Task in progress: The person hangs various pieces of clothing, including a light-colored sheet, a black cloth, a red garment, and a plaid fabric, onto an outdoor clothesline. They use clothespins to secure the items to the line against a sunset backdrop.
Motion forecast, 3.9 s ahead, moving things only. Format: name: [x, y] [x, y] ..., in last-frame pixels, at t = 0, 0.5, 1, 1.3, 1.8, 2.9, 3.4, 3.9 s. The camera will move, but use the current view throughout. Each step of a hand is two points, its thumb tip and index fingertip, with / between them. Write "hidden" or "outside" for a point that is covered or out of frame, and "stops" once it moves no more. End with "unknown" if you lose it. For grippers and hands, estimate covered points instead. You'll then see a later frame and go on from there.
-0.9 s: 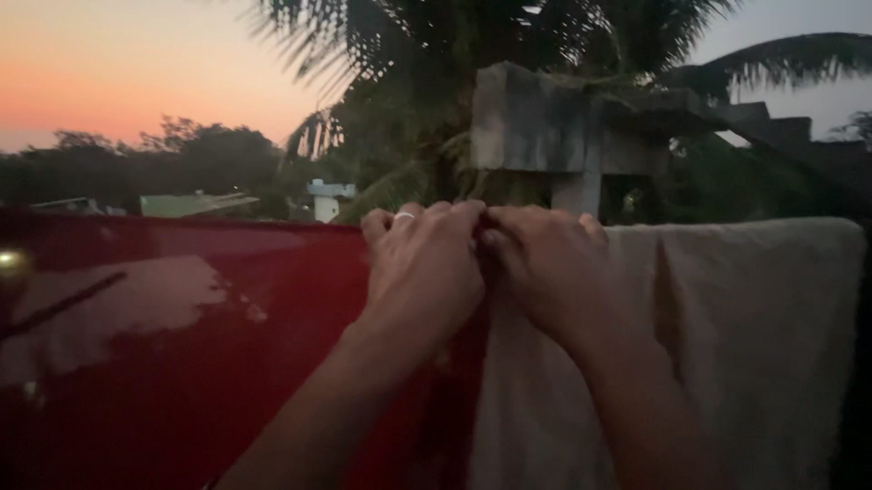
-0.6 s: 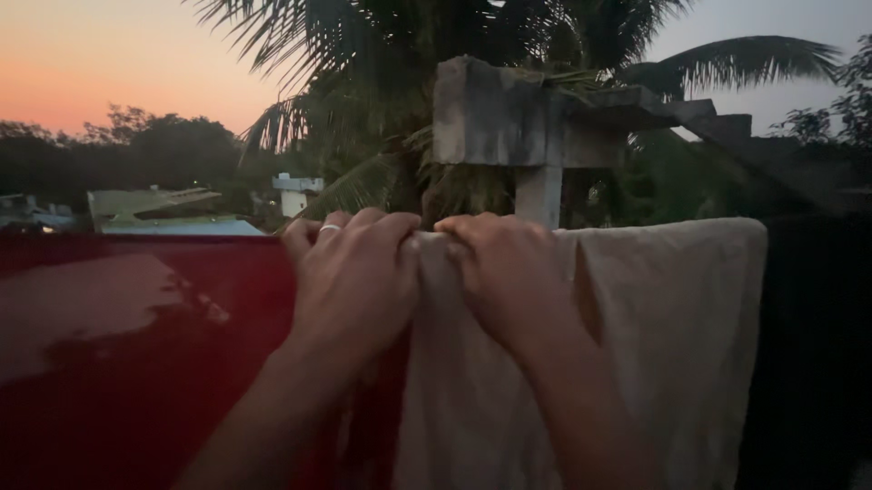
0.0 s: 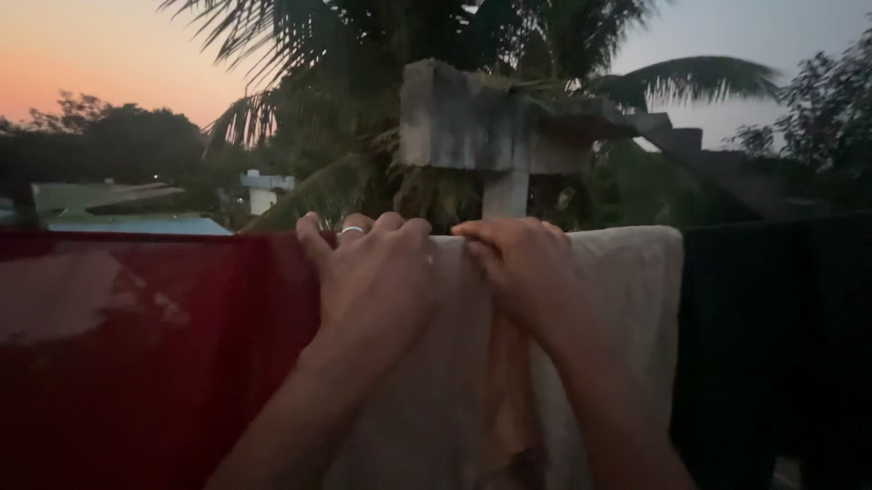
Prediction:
cream sheet with orange pattern: [497, 361] [505, 336] [511, 317] [517, 326] [566, 333] [592, 335] stops
large black cloth: [777, 347] [777, 347] [777, 347] [777, 347] [777, 347] [849, 279] [847, 285] outside
left hand: [419, 262]/[416, 248] [480, 246]/[465, 248] [534, 239]/[516, 237] [543, 236]/[527, 232] [556, 230]/[540, 217] [681, 233]/[650, 223] [684, 224]/[663, 220] [733, 217]/[712, 213]
right hand: [474, 245]/[464, 230] [530, 237]/[523, 231] [582, 227]/[569, 217] [617, 241]/[599, 226] [631, 220]/[612, 221] [731, 220]/[706, 215] [738, 219]/[717, 217] [786, 212]/[764, 206]

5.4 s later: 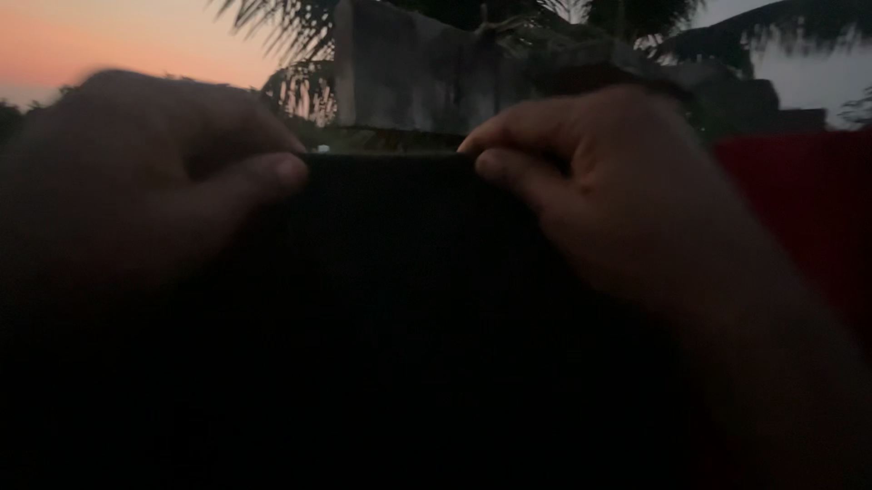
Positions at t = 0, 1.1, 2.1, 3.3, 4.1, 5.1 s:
large black cloth: [395, 327] [623, 325] [571, 239] hidden hidden hidden
small red garment: [811, 218] [837, 327] [845, 308] outside hidden hidden
left hand: [281, 167]/[276, 159] [667, 152]/[666, 127] [813, 142]/[783, 99] outside outside outside
right hand: [489, 156]/[476, 147] [790, 121]/[754, 123] outside/[857, 88] outside outside outside

